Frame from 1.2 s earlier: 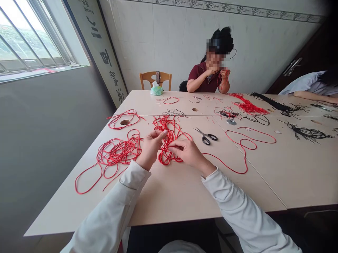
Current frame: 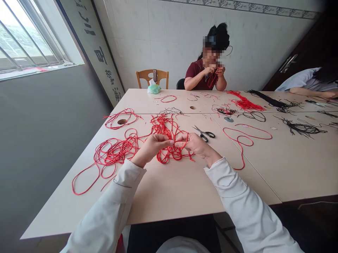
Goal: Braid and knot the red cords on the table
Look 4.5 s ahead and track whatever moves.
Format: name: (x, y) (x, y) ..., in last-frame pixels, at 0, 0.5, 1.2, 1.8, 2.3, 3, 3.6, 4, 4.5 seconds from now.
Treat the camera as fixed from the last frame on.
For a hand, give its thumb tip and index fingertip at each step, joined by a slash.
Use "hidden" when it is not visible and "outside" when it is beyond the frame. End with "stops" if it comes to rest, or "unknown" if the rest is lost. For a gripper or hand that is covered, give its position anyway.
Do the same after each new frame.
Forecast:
left hand: (175, 142)/(171, 146) (174, 142)/(172, 144) (172, 136)/(168, 141) (171, 134)/(168, 139) (170, 133)/(168, 136) (168, 130)/(165, 134) (175, 138)/(171, 141) (175, 140)/(172, 142) (161, 126)/(159, 128)
right hand: (175, 145)/(178, 146) (176, 141)/(175, 140) (176, 136)/(178, 136) (173, 141)/(177, 139) (175, 141)/(172, 141) (164, 152)/(170, 156) (179, 134)/(178, 136) (189, 126)/(189, 128) (192, 130)/(192, 132)

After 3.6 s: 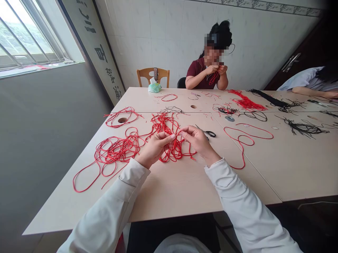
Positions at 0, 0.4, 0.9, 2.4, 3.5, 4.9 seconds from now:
left hand: (175, 137)/(172, 140) (176, 139)/(173, 141) (161, 125)/(160, 127) (172, 133)/(170, 138) (173, 135)/(169, 141) (172, 132)/(165, 137)
right hand: (180, 133)/(179, 134) (190, 125)/(190, 127) (193, 129)/(193, 131) (168, 142)/(169, 147) (180, 134)/(182, 139) (170, 141)/(177, 146)

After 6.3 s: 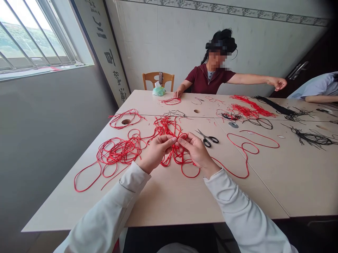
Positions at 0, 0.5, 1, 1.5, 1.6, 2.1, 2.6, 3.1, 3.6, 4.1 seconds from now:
bunch of red cords with a braided knot: (172, 142) (172, 142) (172, 142) (173, 142) (173, 142) (173, 143) (173, 143) (174, 144) (178, 146) (173, 144)
left hand: (177, 139)/(176, 144) (174, 142)/(175, 139) (178, 142)/(178, 141) (177, 140)/(177, 139) (177, 141)/(177, 139) (180, 143)/(178, 148) (182, 143)/(179, 149) (185, 148)/(174, 156) (186, 150)/(178, 157) (180, 140)/(172, 149)
right hand: (179, 139)/(182, 141) (183, 137)/(185, 137) (181, 138)/(183, 139) (183, 136)/(180, 136) (183, 135)/(180, 135) (182, 137)/(187, 138) (179, 139)/(178, 140) (189, 132)/(187, 131) (196, 128)/(194, 130) (182, 135)/(181, 135)

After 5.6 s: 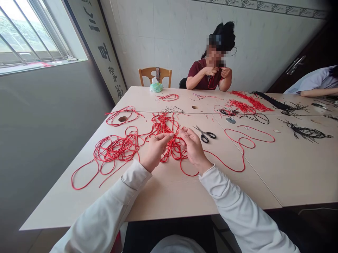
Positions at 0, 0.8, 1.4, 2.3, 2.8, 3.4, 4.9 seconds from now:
left hand: (175, 135)/(171, 141) (179, 138)/(178, 141) (178, 137)/(174, 140) (179, 137)/(176, 141) (173, 134)/(168, 140) (170, 131)/(164, 140) (168, 130)/(166, 133)
right hand: (180, 130)/(182, 136) (184, 129)/(185, 133) (179, 132)/(182, 138) (180, 132)/(181, 136) (172, 134)/(172, 135) (177, 133)/(178, 137) (167, 147)/(166, 150)

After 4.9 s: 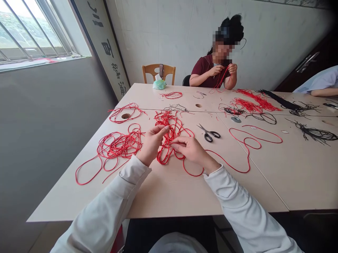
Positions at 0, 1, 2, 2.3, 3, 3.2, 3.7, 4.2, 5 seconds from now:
left hand: (172, 128)/(169, 131) (181, 142)/(175, 146) (181, 141)/(179, 141) (180, 138)/(176, 141) (179, 139)/(176, 138) (180, 138)/(177, 138) (178, 136)/(176, 139) unknown
right hand: (170, 145)/(169, 148) (182, 143)/(184, 144) (182, 138)/(180, 137) (180, 137)/(178, 137) (181, 137)/(191, 140) (181, 136)/(189, 139) (179, 136)/(181, 140) (178, 134)/(176, 135) (181, 133)/(177, 131)

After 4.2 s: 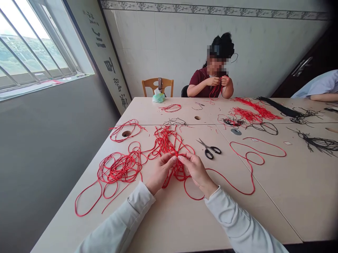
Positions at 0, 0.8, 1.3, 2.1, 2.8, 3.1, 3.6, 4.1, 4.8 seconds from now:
right hand: (178, 157)/(176, 157) (181, 154)/(177, 151) (182, 153)/(181, 157) (179, 156)/(178, 161) (186, 151)/(186, 157) (185, 151)/(186, 158) (185, 151)/(185, 157) (170, 172)/(170, 176) (177, 157)/(175, 158)

